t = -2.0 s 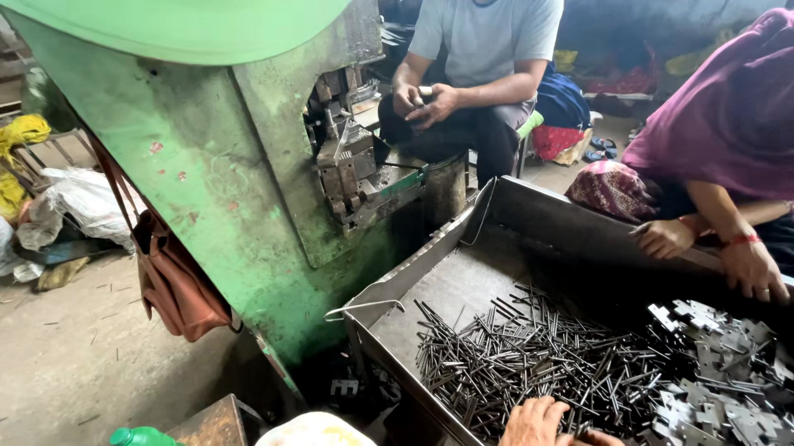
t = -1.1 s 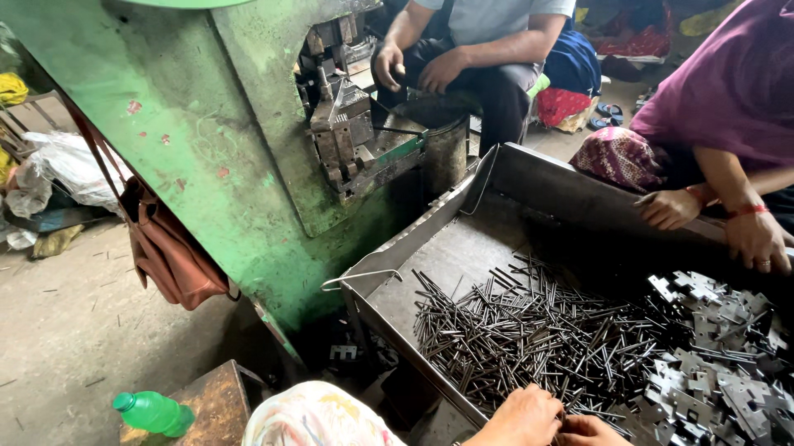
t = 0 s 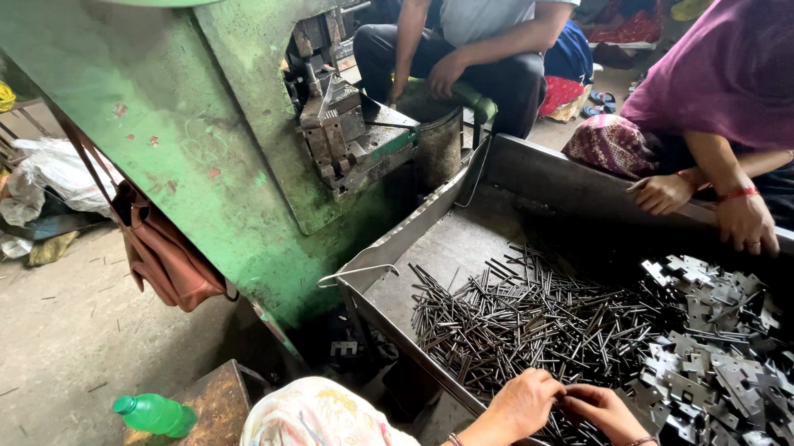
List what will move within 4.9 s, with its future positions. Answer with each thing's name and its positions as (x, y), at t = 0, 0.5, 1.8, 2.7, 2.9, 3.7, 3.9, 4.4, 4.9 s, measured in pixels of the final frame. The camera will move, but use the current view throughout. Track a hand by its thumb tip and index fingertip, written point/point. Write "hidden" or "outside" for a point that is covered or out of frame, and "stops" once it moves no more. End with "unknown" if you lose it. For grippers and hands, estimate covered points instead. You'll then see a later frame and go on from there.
left hand: (552, 398)/(558, 395) (552, 400)/(558, 401) (556, 404)/(556, 403) (555, 408)/(555, 407) (553, 401)/(554, 402) (554, 422)/(555, 420) (552, 417)/(557, 416) (593, 403)/(604, 403) (572, 403)/(576, 399)
right hand: (563, 398)/(552, 389) (586, 394)/(577, 382) (590, 404)/(589, 395) (609, 408)/(614, 403) (616, 424)/(622, 417) outside/(620, 444) outside outside outside

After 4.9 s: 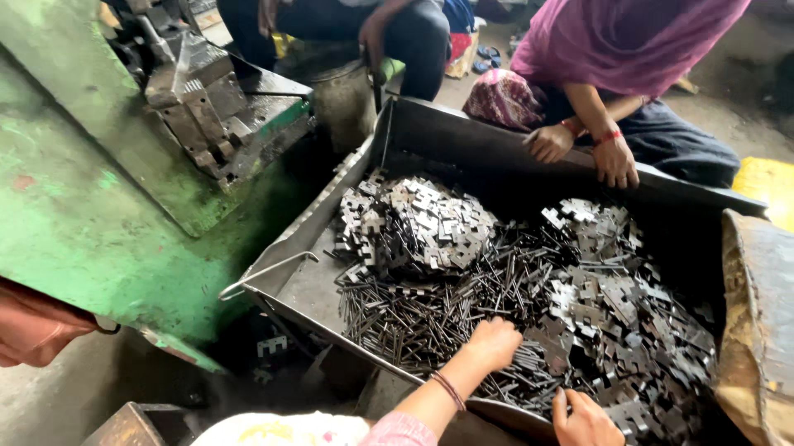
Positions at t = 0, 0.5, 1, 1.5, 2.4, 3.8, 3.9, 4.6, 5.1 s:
notched steel hinge: hidden hidden hidden hidden hidden (512, 357) (511, 359) (501, 349) (498, 346)
left hand: (503, 350)/(507, 344) (461, 286)/(465, 283) (470, 268)/(475, 248) (490, 314)/(490, 319) (525, 357)/(531, 356) (518, 353)/(520, 350) (519, 356)/(521, 352) (512, 365)/(508, 343) (512, 358)/(504, 341)
right hand: (559, 391)/(564, 391) (563, 397)/(566, 408) (565, 401)/(566, 410) (566, 400)/(568, 412) (571, 403)/(574, 416) (589, 381)/(588, 373) (603, 363)/(607, 362) (586, 345)/(597, 335) (592, 343)/(607, 335)

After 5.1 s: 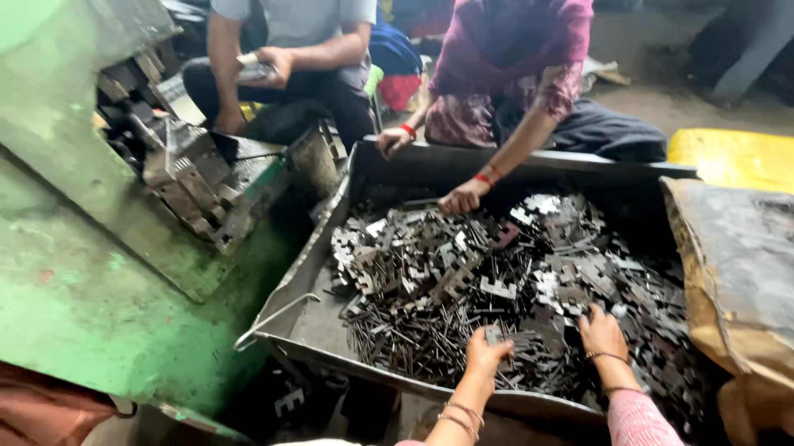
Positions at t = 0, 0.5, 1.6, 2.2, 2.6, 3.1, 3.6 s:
notched steel hinge: (495, 336) (492, 332) (496, 330) (502, 338) (494, 324) (479, 332) (491, 344)
left hand: (510, 343)/(500, 329) (507, 335)/(501, 325) (507, 337)/(503, 329) (497, 326)/(508, 327) stops
right hand: (578, 311)/(590, 301) (578, 322)/(587, 306) (590, 328)/(581, 317) (529, 329)/(526, 318) (503, 363)/(494, 347) (504, 369)/(494, 348) (495, 356)/(500, 329)

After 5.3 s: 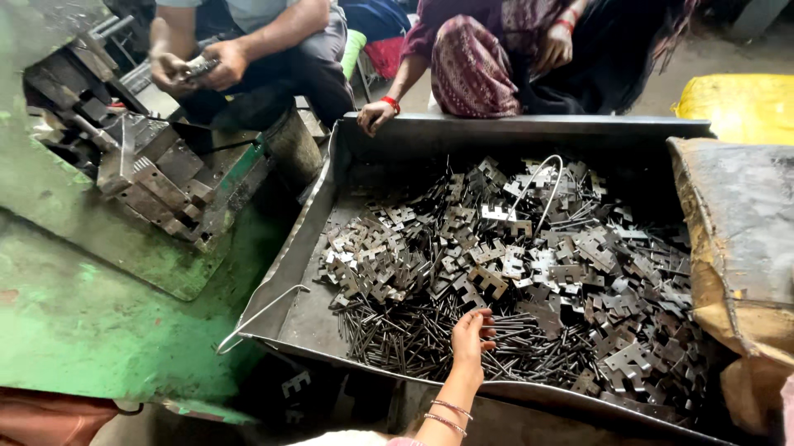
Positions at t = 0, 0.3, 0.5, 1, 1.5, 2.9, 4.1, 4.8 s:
left hand: (478, 314)/(491, 312) (477, 319)/(488, 316) (475, 313)/(483, 309) (487, 301)/(490, 292) (491, 299)/(494, 291) (490, 341)/(482, 316) (475, 330)/(475, 311) (479, 336)/(478, 318)

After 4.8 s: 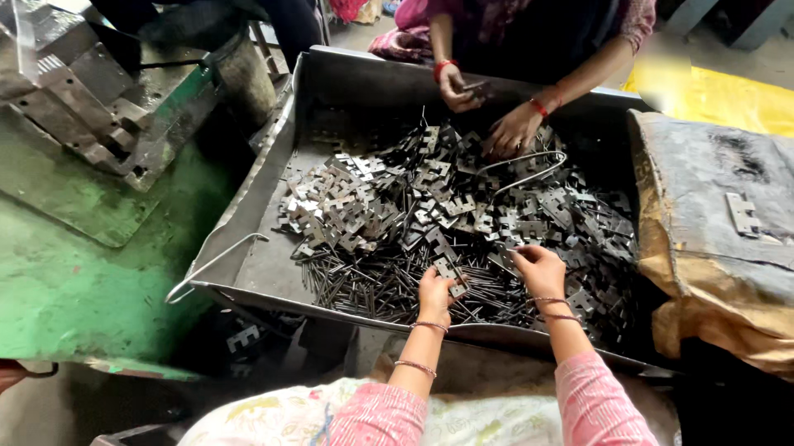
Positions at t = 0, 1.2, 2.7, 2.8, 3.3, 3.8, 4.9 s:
notched steel hinge: (450, 275) (455, 278) (521, 260) (555, 240) hidden hidden (725, 217)
left hand: (453, 284)/(452, 267) (451, 281)/(455, 268) (459, 278)/(456, 267) (457, 279)/(454, 269) (353, 210)/(343, 169) (442, 205)/(446, 180) (490, 283)/(492, 284)
right hand: (516, 255)/(518, 250) (469, 269)/(470, 253) (526, 276)/(529, 251) (564, 256)/(567, 232) (591, 219)/(602, 205) (632, 246)/(654, 219) (565, 313)/(567, 299)

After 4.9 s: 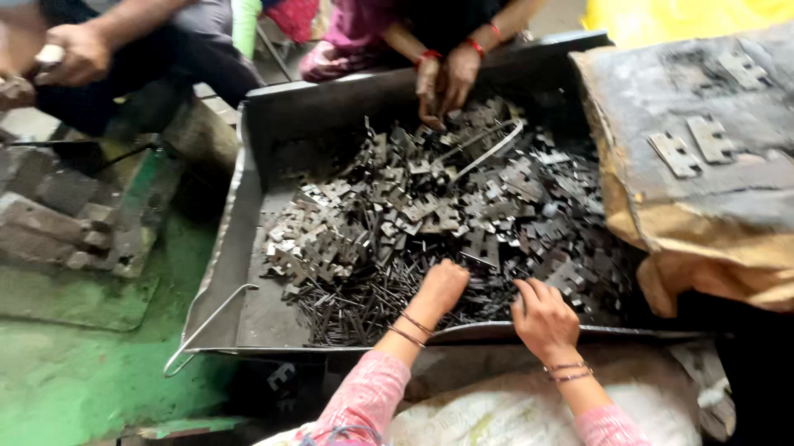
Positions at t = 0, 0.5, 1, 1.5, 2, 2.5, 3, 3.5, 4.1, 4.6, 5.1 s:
dark notched hinge plate: hidden hidden hidden hidden hidden (464, 248) (470, 254) (425, 283) (426, 279) (433, 283) (420, 244)
left hand: (456, 280)/(459, 280) (453, 283)/(458, 283) (430, 271)/(430, 263) (438, 281)/(439, 274) (425, 282)/(426, 273) (427, 279)/(423, 271) (423, 282)/(421, 269) (415, 276)/(422, 268) (417, 275)/(418, 269) (420, 279)/(424, 271) (409, 271)/(422, 266)
right hand: (518, 298)/(519, 283) (514, 295)/(513, 280) (522, 300)/(521, 288) (428, 287)/(416, 261) (423, 294)/(405, 260) (475, 256)/(469, 233) (476, 263)/(480, 257) (426, 283)/(420, 273) (422, 286)/(423, 259) (429, 271)/(429, 265) (432, 251)/(429, 242)

